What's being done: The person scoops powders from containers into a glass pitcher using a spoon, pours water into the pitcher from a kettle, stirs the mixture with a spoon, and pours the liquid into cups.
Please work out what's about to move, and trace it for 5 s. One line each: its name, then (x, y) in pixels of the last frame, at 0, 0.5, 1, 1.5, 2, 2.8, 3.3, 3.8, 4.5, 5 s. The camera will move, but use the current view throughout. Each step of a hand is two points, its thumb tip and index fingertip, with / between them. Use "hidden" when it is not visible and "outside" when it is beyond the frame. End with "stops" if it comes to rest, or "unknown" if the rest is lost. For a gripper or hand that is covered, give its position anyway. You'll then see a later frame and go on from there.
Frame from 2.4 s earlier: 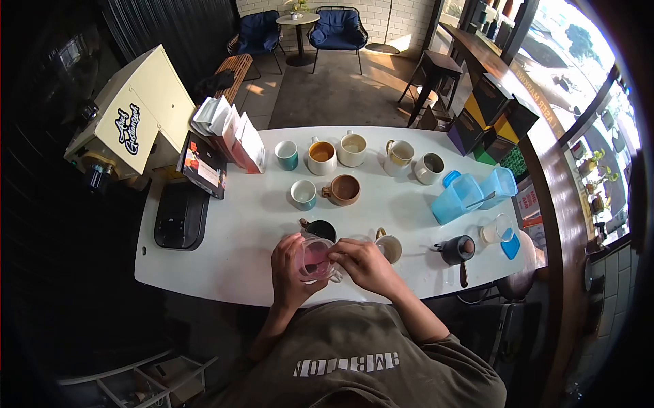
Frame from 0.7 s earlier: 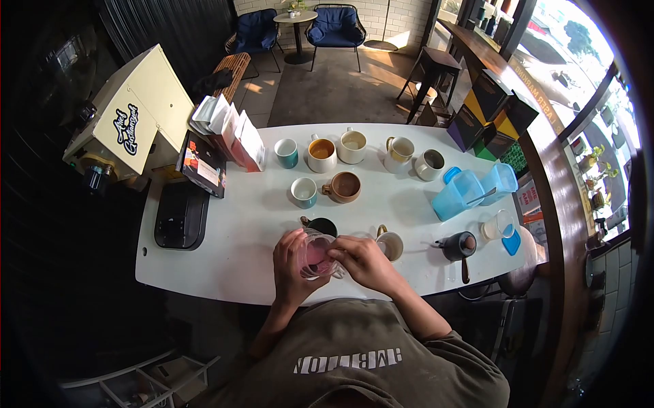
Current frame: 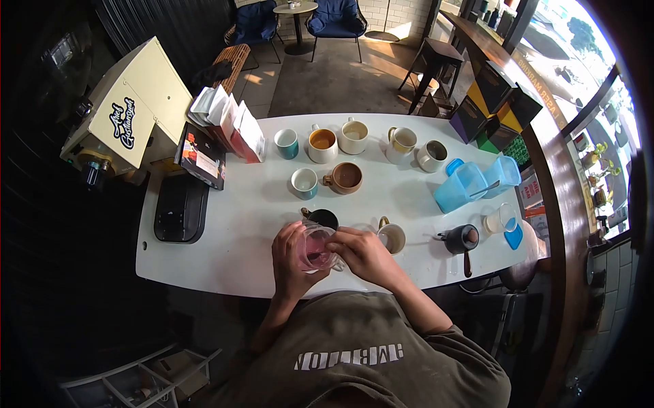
clear glass pitcher: (317, 247) (315, 248) (312, 247) (305, 244) (304, 239) (318, 229) (332, 232) (390, 211) (422, 212) (421, 209)
metal spoon: (322, 252) (322, 255) (345, 206) (358, 175) (363, 178) stops
left hand: (329, 260)/(303, 224) (328, 260)/(302, 225) (323, 260)/(297, 224) (317, 257)/(289, 222) (322, 251)/(288, 216) (341, 239)/(297, 210) (348, 256)/(308, 216) (295, 236)/(280, 216) (280, 233)/(281, 227) (282, 233)/(283, 230)
right hand: (333, 248)/(332, 245) (331, 246)/(330, 243) (377, 182)/(367, 193) (372, 163)/(370, 166) (371, 176)/(377, 176) (347, 224)/(346, 237) (359, 220)/(357, 239) (421, 191)/(416, 211) (455, 190)/(451, 214) (454, 187)/(450, 212)

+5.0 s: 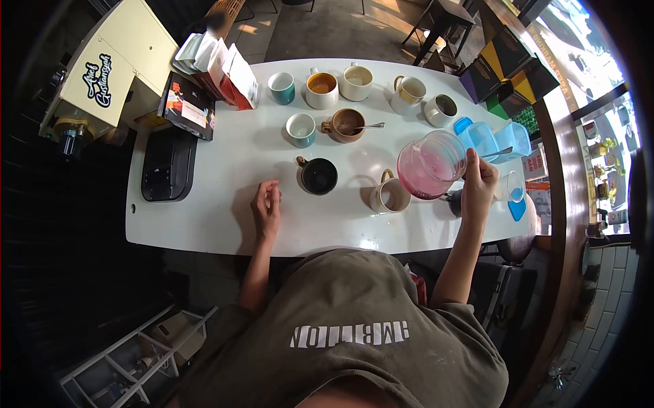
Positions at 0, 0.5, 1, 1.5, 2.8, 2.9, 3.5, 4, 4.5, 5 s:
clear glass pitcher: (431, 165) (434, 166) (432, 163) (429, 156) (428, 145) (427, 138) (405, 146) (394, 139) (384, 124) (390, 120)
teal cup with white interior: (281, 88) (281, 88) (281, 88) (281, 88) (285, 93) (301, 116) (351, 174) (354, 179) (352, 179) (346, 180)
left hand: (275, 185)/(277, 181) (278, 186)/(279, 183) (278, 186)/(278, 183) (267, 163)/(259, 155) (303, 109)/(281, 76) (318, 133)/(295, 91) (365, 200)/(348, 150) (370, 206)/(350, 151) stops
right hand: (469, 146)/(463, 172) (473, 148)/(464, 171) (468, 147)/(463, 171) (465, 137)/(462, 163) (467, 119)/(460, 144) (466, 110)/(464, 137) (414, 123)/(432, 135) (388, 146)/(411, 139) (394, 171)/(405, 155) (381, 172)/(413, 177)

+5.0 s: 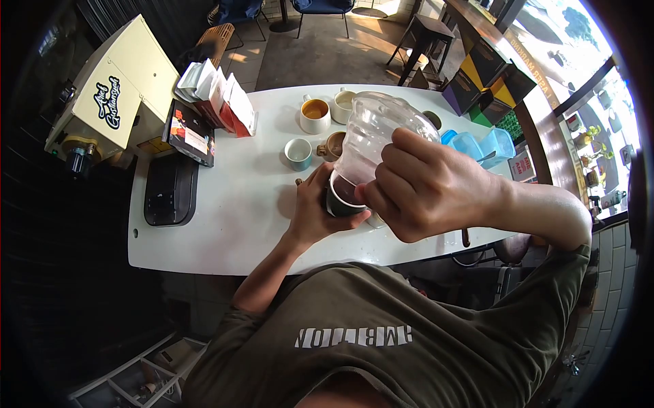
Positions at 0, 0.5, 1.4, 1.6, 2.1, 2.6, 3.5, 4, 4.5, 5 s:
clear glass pitcher: (380, 138) (387, 146) (449, 207) (439, 213) (424, 217) (418, 220) stops
teal cup with white interior: (345, 194) (349, 185) (273, 113) (273, 117) (274, 120) stops
light teal cup with white interior: (297, 154) (297, 154) (297, 154) (297, 154) (297, 154) (297, 154) (267, 179) (277, 214) stops
white mug with orange interior: (315, 115) (315, 115) (315, 115) (315, 115) (315, 115) (315, 115) (315, 115) (311, 116) (334, 86) (420, 133)
left hand: (369, 212)/(347, 170) (366, 204)/(346, 163) (289, 116)/(271, 107) (289, 119)/(271, 112) (288, 126)/(267, 113) (283, 171)/(281, 147) (281, 188)/(264, 171) (292, 223)/(271, 202) (292, 223)/(270, 201) (281, 229)/(253, 209)
right hand: (377, 180)/(403, 182) (391, 145)/(420, 153) (481, 202)/(469, 221) (466, 211)/(454, 225) (444, 221)/(437, 236) (436, 228)/(429, 241) (333, 121)/(329, 98) (313, 131)/(302, 101) (339, 104)/(326, 65) (416, 143)/(421, 109)

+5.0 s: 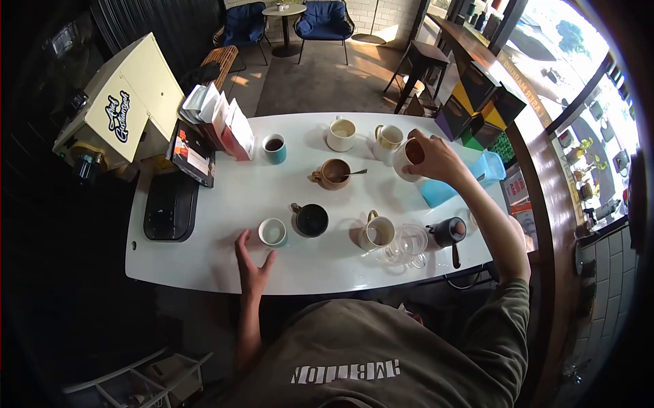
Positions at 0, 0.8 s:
white mug with orange interior: (410, 159) (381, 194)
left hand: (275, 250)/(249, 230) (314, 331)/(306, 322)
right hand: (405, 169)/(410, 137) (383, 206)/(376, 176)

